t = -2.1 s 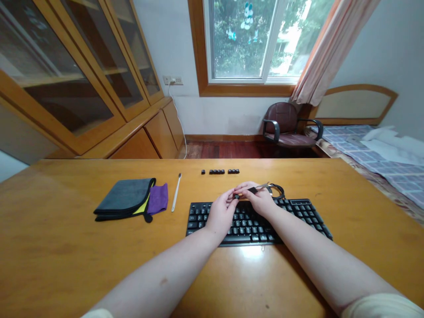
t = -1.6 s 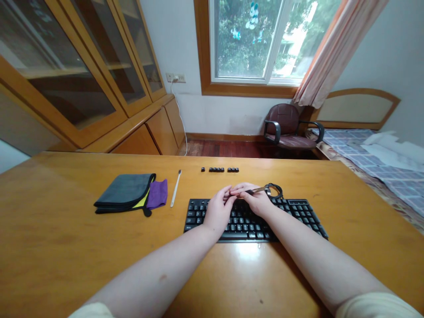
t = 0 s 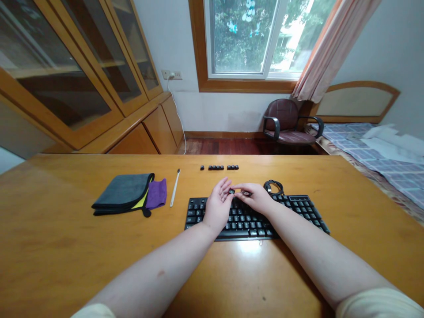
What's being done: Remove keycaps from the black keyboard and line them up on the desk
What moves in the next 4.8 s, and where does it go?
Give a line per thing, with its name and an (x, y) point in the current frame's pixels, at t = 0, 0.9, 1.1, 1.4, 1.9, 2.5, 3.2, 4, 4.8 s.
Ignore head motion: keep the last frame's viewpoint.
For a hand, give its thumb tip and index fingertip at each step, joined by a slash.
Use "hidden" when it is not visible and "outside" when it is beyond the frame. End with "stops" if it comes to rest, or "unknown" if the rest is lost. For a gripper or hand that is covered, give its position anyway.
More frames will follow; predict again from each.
black keyboard: (254, 217) (254, 217) (254, 217) (254, 217) (254, 217) (254, 217) (252, 219) (242, 222) (241, 220)
wire keycap puller: (246, 193) (248, 159) (247, 160) (247, 162) (246, 161) (255, 153) (261, 183) (246, 195) (250, 190)
black keycap: (232, 192) (243, 164) (241, 167) stops
left hand: (232, 195)/(228, 179) (237, 201)/(243, 194) (238, 201)/(243, 195) (238, 201)/(243, 196) (237, 201)/(243, 196) (239, 202)/(244, 197) (255, 235)/(257, 210) (255, 229)/(253, 205) (254, 227)/(252, 205)
right hand: (236, 196)/(230, 189) (245, 163)/(245, 161) (243, 169)/(243, 167) (243, 169)/(243, 167) (243, 170)/(242, 166) (249, 157)/(250, 157) (254, 189)/(255, 190) (241, 201)/(240, 201) (244, 196)/(242, 198)

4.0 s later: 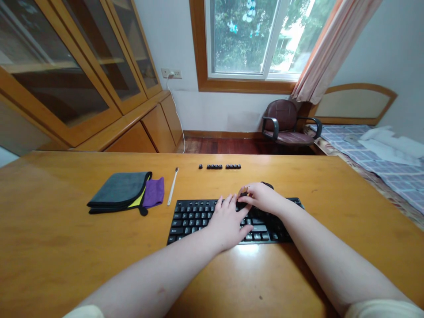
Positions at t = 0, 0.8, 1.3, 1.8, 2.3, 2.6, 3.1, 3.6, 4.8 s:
wire keycap puller: (244, 193) (248, 189) (259, 181) (254, 186) (254, 188) (253, 188) (253, 192) (254, 191) (253, 194)
black keycap: hidden hidden (243, 190) (237, 195) (235, 193) (236, 193) (235, 195) (234, 192) (238, 193)
left hand: (252, 227)/(251, 204) (252, 226)/(251, 204) (248, 216)/(244, 199) (237, 200)/(239, 193) (235, 197)/(235, 192) (235, 198)/(237, 192) (234, 198)/(238, 192) (232, 193)/(236, 189) (236, 198)/(233, 189)
right hand: (239, 200)/(238, 200) (242, 195)/(240, 197) (250, 181)/(247, 187) (246, 188)/(242, 191) (245, 191)/(240, 192) (244, 193)/(240, 193) (243, 196)/(237, 195) (244, 194)/(239, 193) (241, 197)/(239, 192)

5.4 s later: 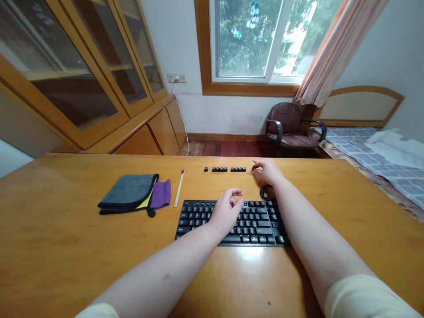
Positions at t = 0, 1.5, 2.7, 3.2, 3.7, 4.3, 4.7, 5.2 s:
wire keycap puller: (257, 164) (253, 165) (264, 185) (258, 189) (255, 196) (270, 183) (265, 186) (262, 188)
black keycap: hidden hidden hidden hidden hidden (254, 193) (246, 198) (244, 200)
left hand: (241, 201)/(240, 194) (241, 201)/(242, 196) (256, 229)/(256, 209) (257, 231)/(260, 211) (258, 233)/(261, 211) (257, 228)/(257, 209) (247, 206)/(245, 196) (245, 205)/(244, 199)
right hand: (254, 170)/(254, 167) (251, 171)/(250, 168) (254, 186)/(257, 193) (247, 194)/(249, 199) (244, 203)/(245, 205) (263, 177)/(260, 186) (256, 182)/(253, 191) (251, 187)/(248, 196)

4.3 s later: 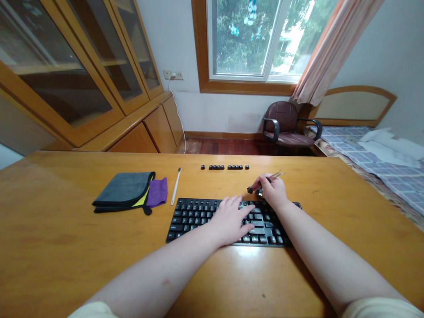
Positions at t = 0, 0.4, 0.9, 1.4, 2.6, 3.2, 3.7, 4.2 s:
wire keycap puller: (266, 180) (261, 183) (258, 185) (256, 190) stops
black keycap: (250, 190) (242, 195) (240, 197) (238, 199) (233, 194) (233, 195) (236, 192) (234, 191)
left hand: (253, 224)/(253, 205) (243, 203)/(241, 192) (241, 202)/(240, 196) (242, 202)/(241, 198) (237, 197)/(237, 189) (240, 198)/(239, 193) (236, 193)/(237, 190) (234, 194)/(232, 183)
right hand: (259, 174)/(256, 183) (252, 179)/(249, 187) (247, 184)/(244, 192) (245, 193)/(243, 197) (244, 193)/(238, 195) (244, 193)/(238, 196) (243, 191)/(240, 194) (245, 187)/(238, 184)

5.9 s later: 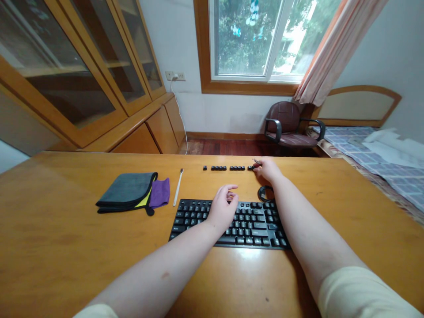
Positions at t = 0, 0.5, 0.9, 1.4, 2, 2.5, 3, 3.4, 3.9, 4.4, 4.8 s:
wire keycap puller: (258, 163) (256, 163) (256, 164) (257, 163) (256, 163) (256, 164) (258, 164) (258, 163) (258, 163) (270, 157) (261, 190)
left hand: (235, 196)/(237, 188) (235, 196)/(237, 189) (236, 197)/(237, 189) (236, 197)/(237, 189) (236, 196)/(238, 189) (236, 197)/(238, 189) (235, 196)/(237, 190) (236, 197)/(238, 189) (236, 197)/(238, 190) (259, 231)/(259, 208) (257, 236)/(261, 217)
right hand: (254, 170)/(254, 167) (252, 170)/(252, 166) (251, 170)/(250, 168) (253, 171)/(252, 166) (251, 171)/(251, 167) (251, 170)/(251, 168) (253, 171)/(254, 166) (254, 170)/(253, 167) (253, 170)/(253, 166) (275, 149)/(263, 154) (252, 191)/(255, 199)

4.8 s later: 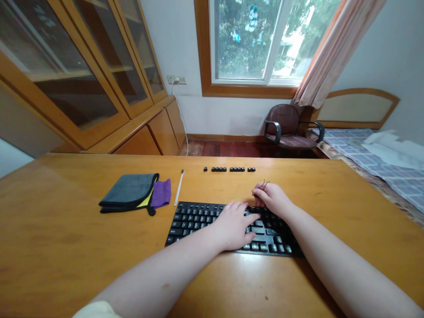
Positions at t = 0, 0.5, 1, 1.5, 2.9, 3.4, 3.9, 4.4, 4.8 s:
wire keycap puller: (261, 190) (257, 202) (283, 180) (266, 193) (267, 197) (260, 198) (271, 156) (263, 164) (261, 164)
black keycap: hidden hidden (262, 185) (246, 202) (245, 197) (245, 197) (265, 159) (258, 168) (257, 168)
left hand: (257, 235)/(261, 216) (259, 237)/(264, 216) (258, 229)/(260, 210) (248, 208)/(249, 197) (244, 197)/(243, 195) (245, 199)/(242, 188) (244, 200)/(246, 197) (246, 203)/(249, 201) (246, 204)/(249, 202)
right hand: (251, 191)/(254, 199) (248, 209)/(248, 211) (276, 174)/(268, 182) (255, 191)/(251, 199) (257, 197)/(250, 204) (249, 201)/(245, 195) (265, 158)/(266, 157) (259, 170)/(259, 168) (259, 171)/(258, 169)

